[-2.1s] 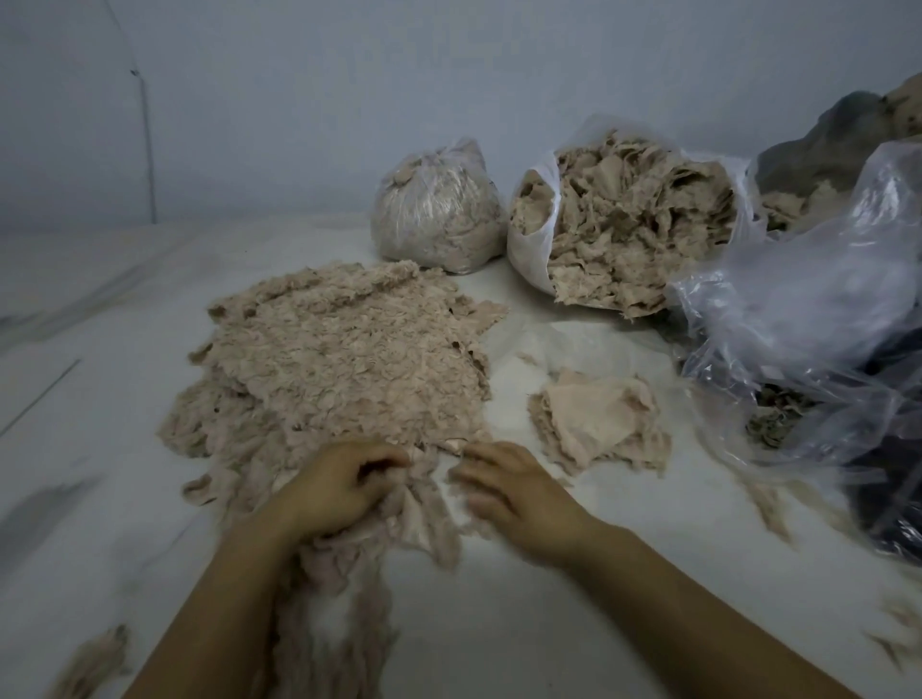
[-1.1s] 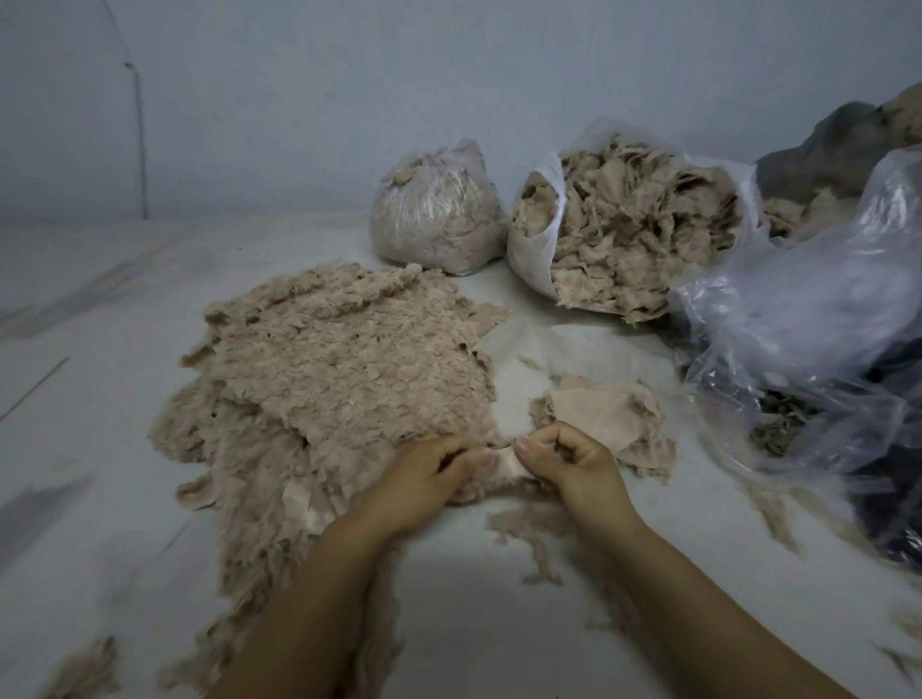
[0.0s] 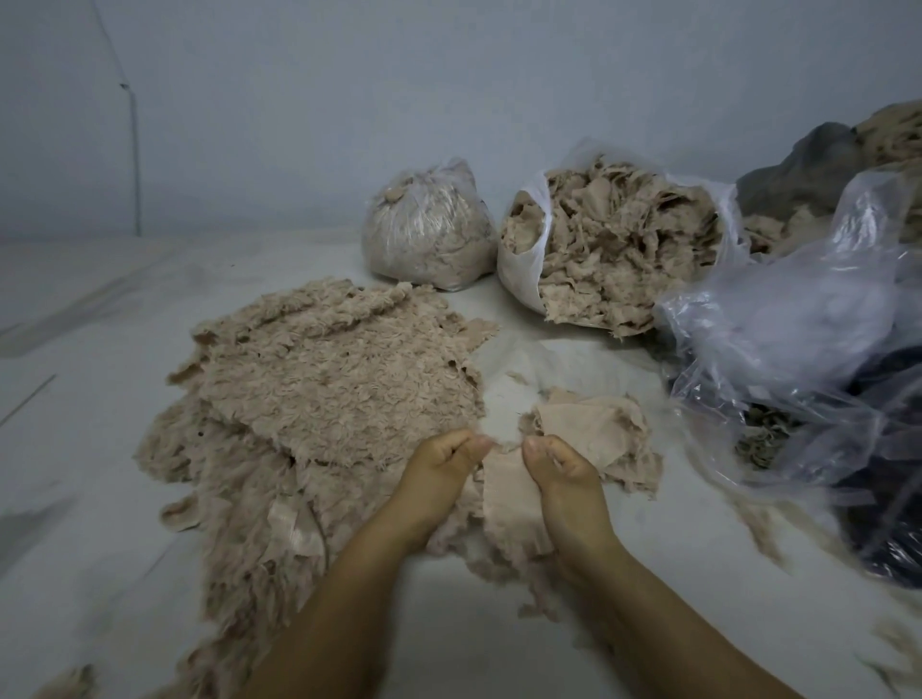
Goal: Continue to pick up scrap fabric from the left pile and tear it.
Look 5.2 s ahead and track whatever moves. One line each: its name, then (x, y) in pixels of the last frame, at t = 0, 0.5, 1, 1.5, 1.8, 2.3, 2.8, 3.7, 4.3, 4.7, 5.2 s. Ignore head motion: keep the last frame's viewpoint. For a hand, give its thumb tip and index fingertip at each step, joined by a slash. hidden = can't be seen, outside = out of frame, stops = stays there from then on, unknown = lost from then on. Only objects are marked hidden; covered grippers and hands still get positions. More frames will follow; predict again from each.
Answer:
beige fabric scrap: (511, 499) (518, 479) (515, 486) (569, 427) (573, 437) (589, 434) (589, 434) (589, 434) (589, 434) hidden hidden
beige fabric scrap: hidden hidden hidden (466, 529) (472, 526) (439, 527) (483, 532) (502, 485) (510, 498) (557, 435) (585, 438)
left hand: (487, 437)/(487, 466) (490, 420)/(494, 444) (475, 444)/(482, 472) (445, 447)/(450, 471) (474, 504)/(445, 515) (437, 468)/(429, 470) (482, 448)/(499, 463) (461, 454)/(470, 484) (463, 447)/(478, 477) (459, 473)/(471, 483) (385, 493)/(392, 473)
right hand: (524, 437)/(510, 456) (538, 423)/(520, 439) (553, 437)/(540, 454) (600, 382)/(586, 396) (599, 404)/(602, 397) (515, 500)/(518, 531) (475, 467)/(474, 478) (532, 442)/(525, 457) (518, 441)/(518, 449) (564, 375)/(566, 395) (493, 501)/(488, 499)

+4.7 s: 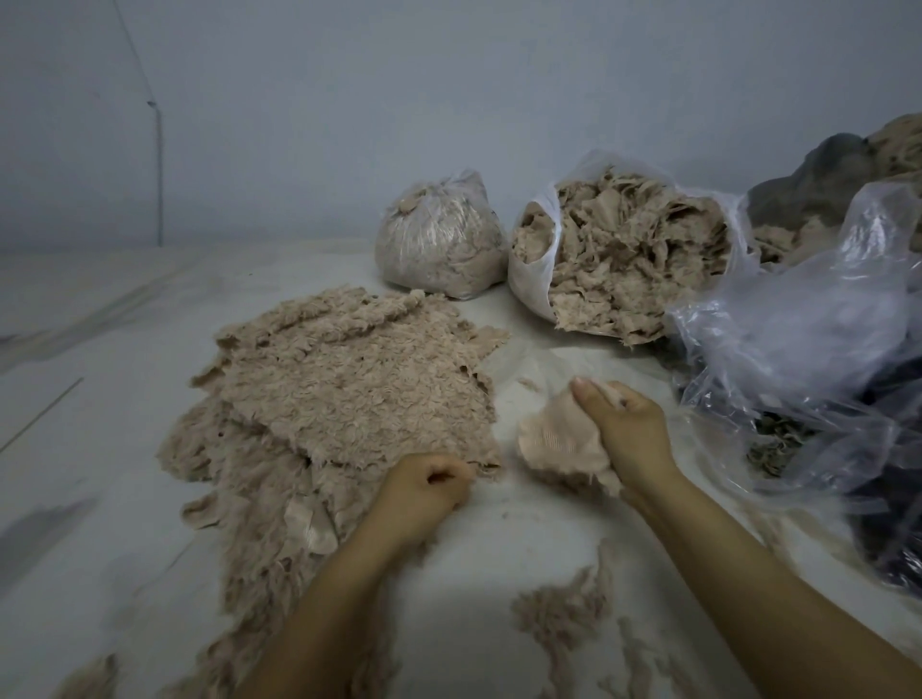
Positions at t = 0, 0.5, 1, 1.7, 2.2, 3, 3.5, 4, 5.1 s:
beige fabric scrap: (566, 440) (594, 443) (594, 443) (594, 443) (594, 443) hidden hidden hidden hidden
beige fabric scrap: hidden hidden (417, 474) (455, 488) (491, 465) (536, 465) (578, 439) (531, 490) (587, 432)
left hand: (470, 476)/(481, 486) (397, 496)/(403, 476) (409, 459)/(413, 426) (437, 483)/(465, 455) (435, 492)/(472, 471) (452, 413)/(465, 439) (454, 441)/(450, 466) (512, 437)/(512, 456) (454, 424)/(452, 429)
right hand: (573, 381)/(576, 400) (503, 505)/(498, 503) (442, 437)/(440, 427) (470, 495)/(484, 501) (528, 450)/(508, 471) (572, 429)/(548, 438) (608, 410)/(595, 409) (534, 428)/(541, 443) (612, 390)/(626, 387)

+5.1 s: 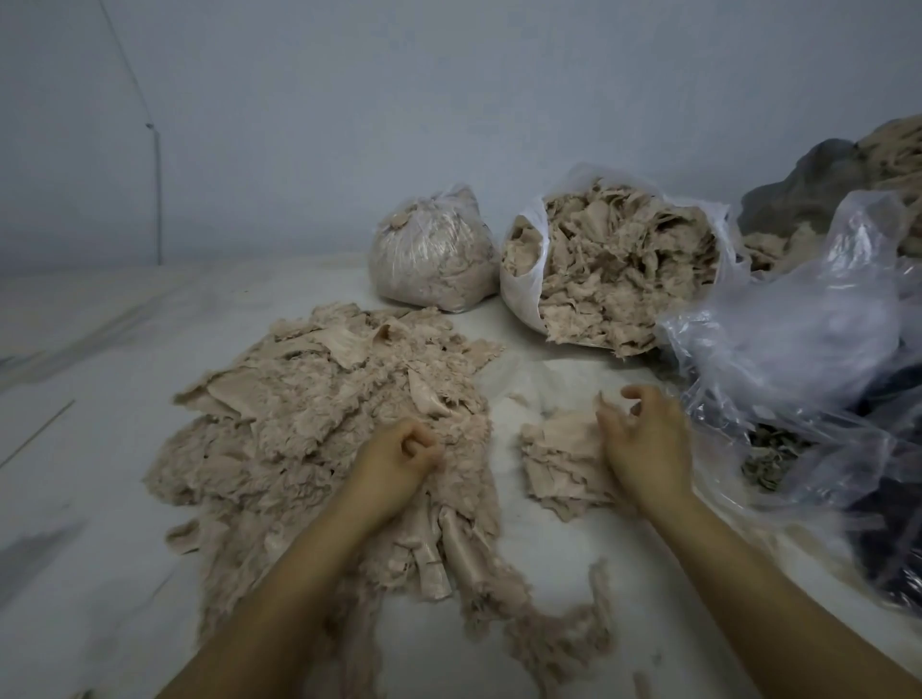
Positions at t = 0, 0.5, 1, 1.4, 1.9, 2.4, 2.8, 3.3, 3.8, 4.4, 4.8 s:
beige fabric scrap: hidden (446, 476) (463, 476) (478, 483) (511, 491) (515, 489) (557, 466) (505, 488) (490, 476) (548, 429) (571, 440)
small stack of beige fabric scraps: (579, 467) (579, 467) (579, 467) (579, 467) (579, 467) (579, 467) (579, 467) (579, 467) (579, 467) (579, 467) (591, 452)
left hand: (441, 443)/(438, 449) (433, 487)/(443, 447) (428, 433)/(423, 453) (458, 426)/(451, 458) (484, 478)/(482, 502) (512, 478)/(503, 479) (439, 439)/(425, 475) (495, 428)/(508, 449) (476, 413)/(483, 443) (469, 390)/(472, 424) (494, 452)/(500, 454)
right hand: (601, 405)/(615, 401) (465, 470)/(470, 481) (495, 453)/(496, 481) (492, 458)/(507, 486) (529, 437)/(512, 446) (530, 437)/(522, 440) (577, 437)/(561, 456) (552, 440)/(549, 481) (543, 467)/(530, 533) (588, 380)/(594, 422) (551, 479)/(549, 440)

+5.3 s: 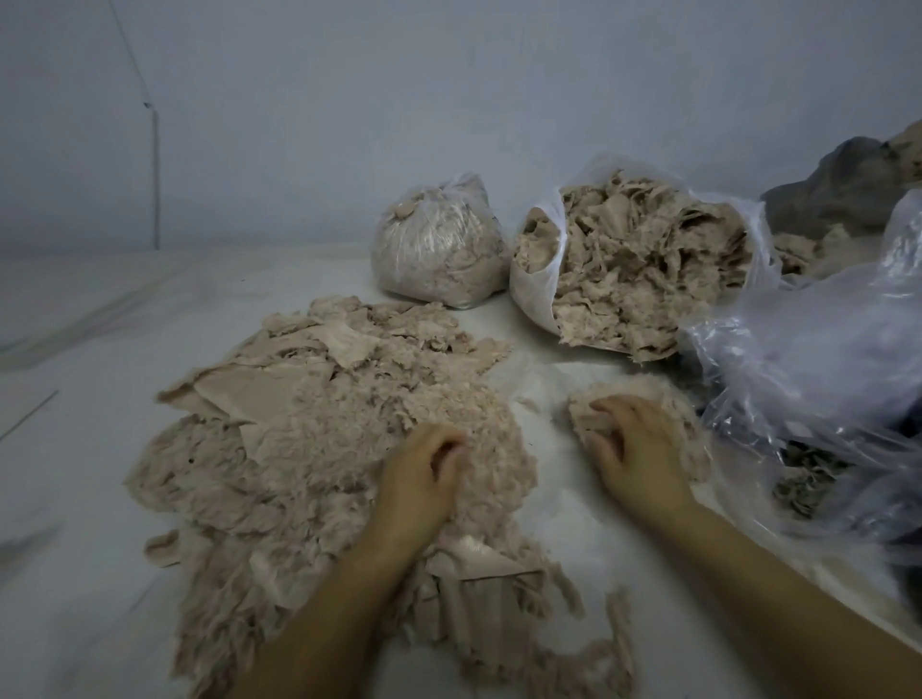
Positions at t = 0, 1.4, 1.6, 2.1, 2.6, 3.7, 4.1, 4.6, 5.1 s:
small stack of beige fabric scraps: (637, 431) (665, 444) stops
beige fabric scrap: hidden (464, 461) (535, 483) (580, 505) (645, 527) (633, 543) (631, 506) (626, 540) (631, 546)
left hand: (460, 445)/(467, 439) (405, 416)/(411, 403) (509, 448)/(515, 456) (527, 464)/(531, 489) (486, 476)/(488, 488) (579, 466)/(579, 455) (547, 440)/(561, 468) (542, 443)/(565, 461) (558, 429)/(572, 461)
right hand: (590, 432)/(588, 407) (496, 491)/(469, 488) (544, 422)/(504, 485) (577, 453)/(561, 447) (605, 447)/(599, 474) (603, 436)/(571, 465) (606, 450)/(590, 448) (571, 465)/(572, 485) (579, 458)/(577, 487)

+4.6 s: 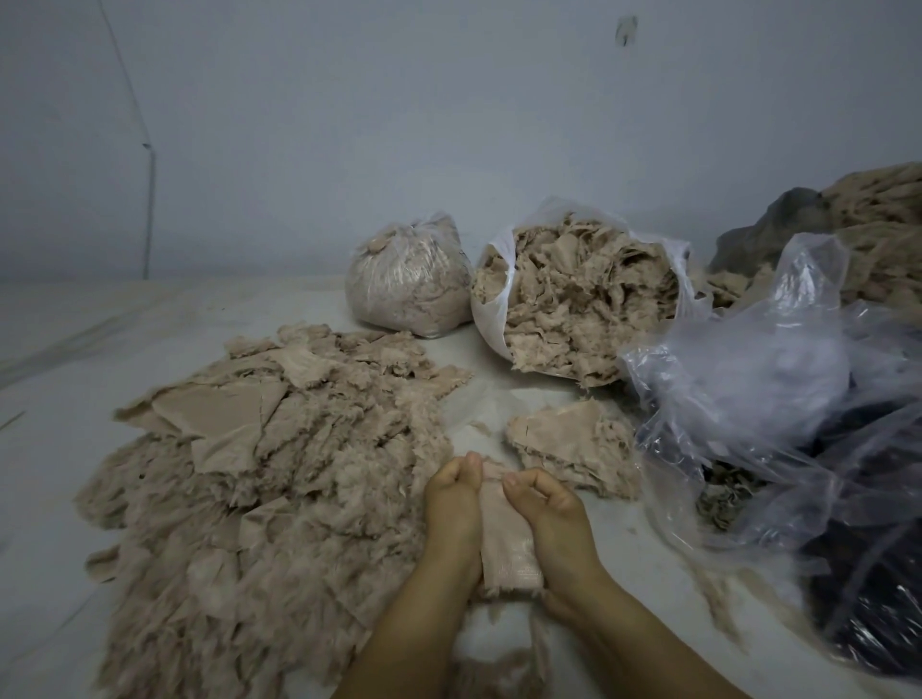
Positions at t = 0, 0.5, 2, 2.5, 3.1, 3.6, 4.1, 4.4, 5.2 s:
beige fabric scrap: (506, 532) (508, 536) (545, 438) (531, 455) stops
beige fabric scrap: hidden hidden (455, 527) (442, 540) (439, 535) (459, 539) (496, 521) (475, 521) (511, 515)
left hand: (477, 459)/(495, 476) (489, 445)/(503, 476) (434, 435)/(419, 475) (423, 487)/(401, 518) (424, 444)/(412, 480) (463, 453)/(468, 477) (388, 423)/(394, 453) (459, 488)/(451, 522) (463, 513)/(491, 491)
right hand: (499, 479)/(494, 495) (503, 471)/(500, 498) (570, 370)/(566, 388) (485, 497)/(505, 524) (443, 511)/(474, 498) (436, 530)/(452, 517) (522, 473)/(507, 461) (524, 470)/(506, 465) (527, 467)/(493, 458)

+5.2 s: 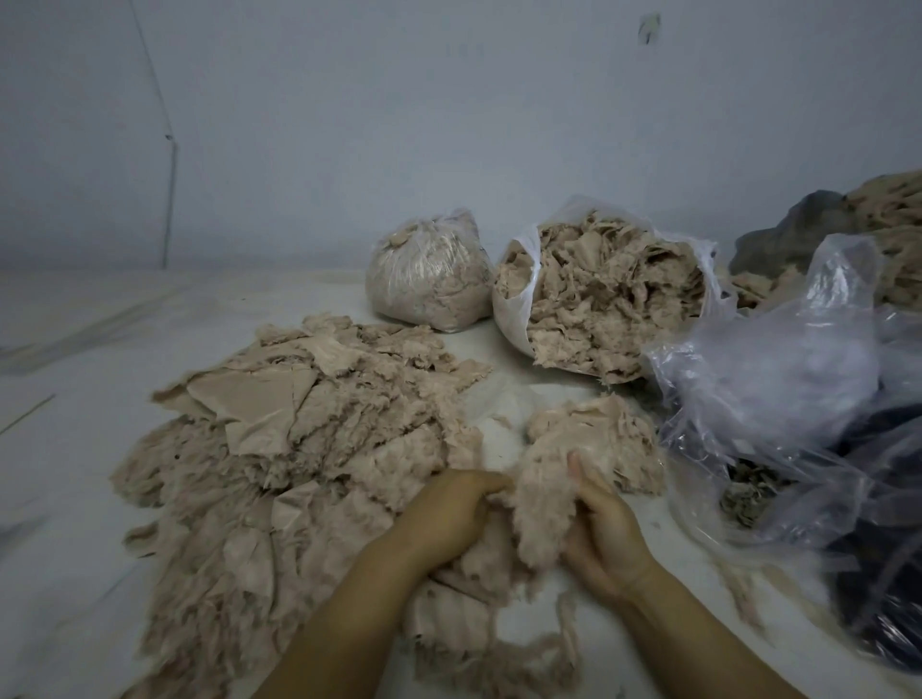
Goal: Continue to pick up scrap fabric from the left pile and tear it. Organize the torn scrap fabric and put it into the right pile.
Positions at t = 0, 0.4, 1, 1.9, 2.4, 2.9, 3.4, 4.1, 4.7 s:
beige fabric scrap: (539, 504) (525, 481) (541, 508) (518, 449) (503, 433) (553, 401) (560, 413) stops
beige fabric scrap: hidden hidden hidden hidden hidden (476, 516) (486, 528) (503, 513) (504, 488)
left hand: (490, 502)/(518, 482) (506, 440)/(501, 424) (514, 485)/(521, 466) (519, 424)/(519, 417) (508, 417)/(503, 426) (480, 384)/(483, 385) (457, 525)/(491, 525) (499, 458)/(490, 473) (497, 425)/(497, 447)
right hand: (557, 458)/(521, 449) (544, 488)/(510, 489) (545, 471)/(550, 428) (525, 449)/(531, 427) (549, 422)/(541, 426) (599, 390)/(600, 387) (516, 488)/(521, 496) (516, 464)/(540, 489) (543, 433)/(536, 448)

